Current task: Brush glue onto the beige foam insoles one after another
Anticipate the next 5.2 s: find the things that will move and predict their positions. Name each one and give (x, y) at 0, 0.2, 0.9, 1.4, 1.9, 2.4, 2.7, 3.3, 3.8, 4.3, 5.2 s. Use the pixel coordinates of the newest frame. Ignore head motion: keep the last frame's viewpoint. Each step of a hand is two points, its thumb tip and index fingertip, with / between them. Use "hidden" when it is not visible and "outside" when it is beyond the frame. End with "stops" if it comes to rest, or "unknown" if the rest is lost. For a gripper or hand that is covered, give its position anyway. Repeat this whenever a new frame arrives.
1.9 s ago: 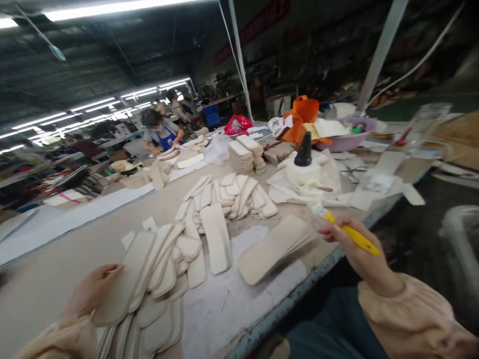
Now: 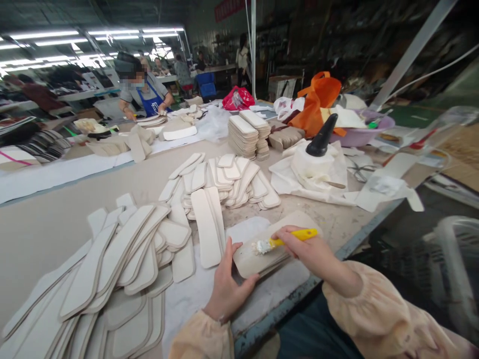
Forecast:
yellow-handled glue brush: (286, 238) (317, 222) (268, 285) (303, 238) (299, 243) (313, 234) (279, 242) (331, 228) (311, 242) (300, 282) (296, 270)
right hand: (280, 232)/(276, 242) (309, 215)/(304, 224) (259, 276)/(261, 286) (293, 233)/(289, 243) (289, 239)/(286, 249) (301, 229)/(297, 238) (279, 231)/(275, 242) (322, 222)/(319, 227) (306, 238)/(301, 247) (293, 270)/(293, 279) (292, 272)/(279, 264)

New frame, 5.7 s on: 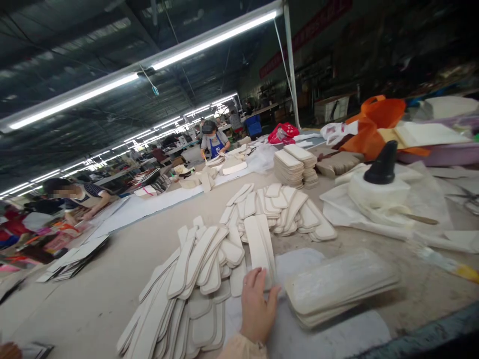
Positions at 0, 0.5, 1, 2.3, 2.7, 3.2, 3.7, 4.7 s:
yellow-handled glue brush: (446, 317) outside outside (401, 256) (394, 258) (390, 259) stops
white foam insole pad: (257, 247) (261, 248) (279, 253) (340, 277) (338, 278) (334, 277) (332, 282) (334, 283)
left hand: (274, 288)/(268, 271) (267, 283)/(268, 279) (268, 268)/(264, 263) (297, 280)/(292, 292) (298, 284)/(293, 295) (298, 288)/(288, 282) (300, 290)/(288, 281) (305, 289)/(289, 281)

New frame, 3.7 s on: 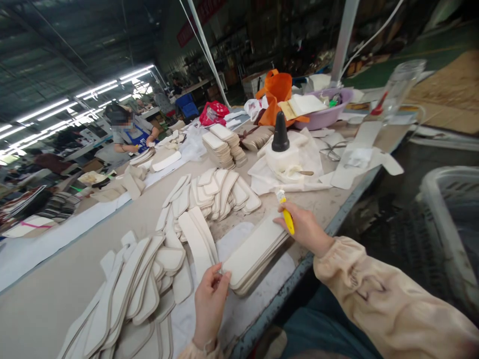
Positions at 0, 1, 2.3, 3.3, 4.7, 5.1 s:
yellow-handled glue brush: (286, 213) (287, 215) (297, 217) (286, 201) (329, 210) (329, 213)
beige insole base: (254, 253) (254, 253) (254, 253) (234, 263) (324, 289) (325, 287)
white foam insole pad: (254, 250) (254, 251) (256, 249) (234, 263) (325, 291) (327, 288)
left hand: (230, 271)/(223, 266) (231, 270)/(223, 265) (229, 272)/(221, 264) (221, 311)/(212, 316) (328, 317)/(331, 309) (346, 344)/(341, 322)
right hand: (277, 218)/(279, 213) (280, 221)/(281, 217) (286, 221)/(288, 215) (258, 212)/(274, 199) (306, 214)/(316, 206) (307, 218)/(317, 210)

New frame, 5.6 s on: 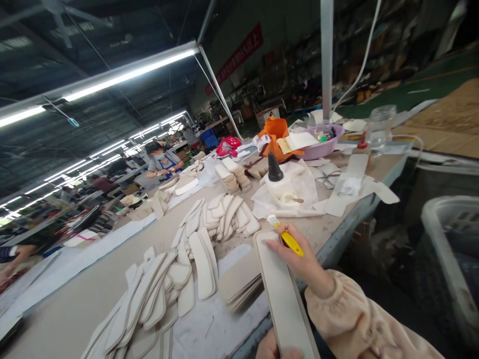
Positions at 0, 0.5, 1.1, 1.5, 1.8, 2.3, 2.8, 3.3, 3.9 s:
beige insole base: (284, 299) (284, 304) (285, 297) (284, 299) (284, 298) (283, 284) (282, 284) (282, 284) (253, 279)
white foam insole pad: (283, 299) (282, 304) (283, 296) (283, 298) (283, 297) (282, 284) (282, 283) (281, 284) (251, 279)
right hand: (271, 241)/(280, 236) (270, 241)/(280, 237) (272, 240)/(282, 234) (274, 239)/(283, 235) (274, 239)/(284, 235) (276, 238)/(287, 233) (277, 235)/(288, 230) (277, 235)/(288, 231) (274, 239)/(284, 233)

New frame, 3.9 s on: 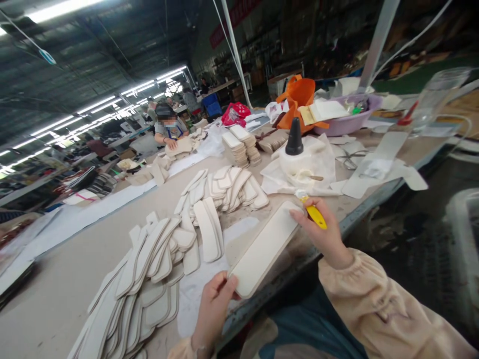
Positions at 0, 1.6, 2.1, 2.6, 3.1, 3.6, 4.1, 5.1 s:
yellow-handled glue brush: (313, 211) (291, 221) (301, 218) (312, 215) (303, 220) (301, 219) (332, 178) (316, 164)
beige insole base: (266, 249) (256, 237) (202, 213) (130, 260) (137, 251) stops
white foam insole pad: (266, 249) (256, 237) (203, 212) (130, 258) (136, 250) stops
left hand: (235, 277)/(239, 287) (230, 249)/(224, 261) (168, 220)/(169, 227) (121, 279)/(104, 286) (246, 275)/(225, 238) (250, 269)/(232, 239) (242, 263)/(230, 240) (241, 262)/(230, 240)
right hand: (293, 213)/(304, 208) (280, 224)/(285, 217) unknown

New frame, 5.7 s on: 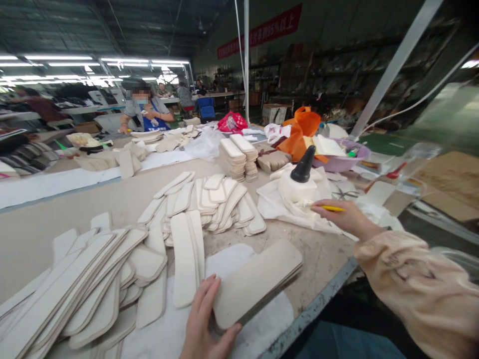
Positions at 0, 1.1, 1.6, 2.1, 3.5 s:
yellow-handled glue brush: (323, 207) (257, 293) (301, 260) (330, 258) (318, 244)
left hand: (233, 317)/(219, 280) (235, 321)/(207, 274) (233, 315)/(209, 274) stops
right hand: (315, 208)/(315, 208) (245, 285)/(245, 301) (290, 254)/(291, 271) (309, 249)/(312, 268) (305, 239)/(306, 256)

